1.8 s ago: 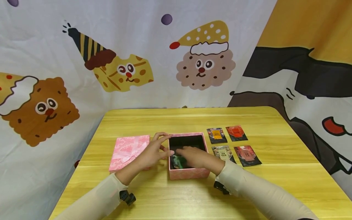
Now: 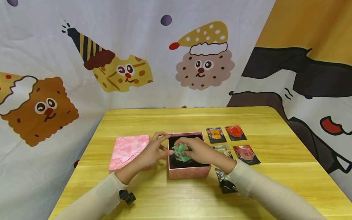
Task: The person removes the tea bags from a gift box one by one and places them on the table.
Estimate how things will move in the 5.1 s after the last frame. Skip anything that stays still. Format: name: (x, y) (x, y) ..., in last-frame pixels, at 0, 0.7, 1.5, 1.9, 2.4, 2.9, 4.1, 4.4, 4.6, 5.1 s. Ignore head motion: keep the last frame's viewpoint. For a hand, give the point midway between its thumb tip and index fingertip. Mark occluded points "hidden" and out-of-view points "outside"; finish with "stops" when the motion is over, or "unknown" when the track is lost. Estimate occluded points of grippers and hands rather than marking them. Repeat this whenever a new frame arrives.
green and black tea bag packet: (182, 153) (193, 150) (216, 147) (227, 153) (241, 160) (251, 170) (257, 183) stops
right hand: (178, 150) (189, 144) (211, 140) (224, 144) (237, 150) (246, 162) (254, 174) (253, 174) (252, 173) (242, 159)

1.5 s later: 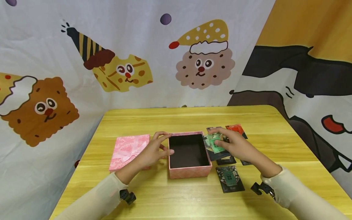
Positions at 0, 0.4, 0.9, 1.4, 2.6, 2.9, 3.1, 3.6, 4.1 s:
green and black tea bag packet: (216, 146) (228, 152) (242, 160) (252, 170) (258, 183) stops
right hand: (212, 139) (225, 143) (238, 149) (247, 161) (254, 174) (254, 174) (253, 172) (243, 158) (230, 147)

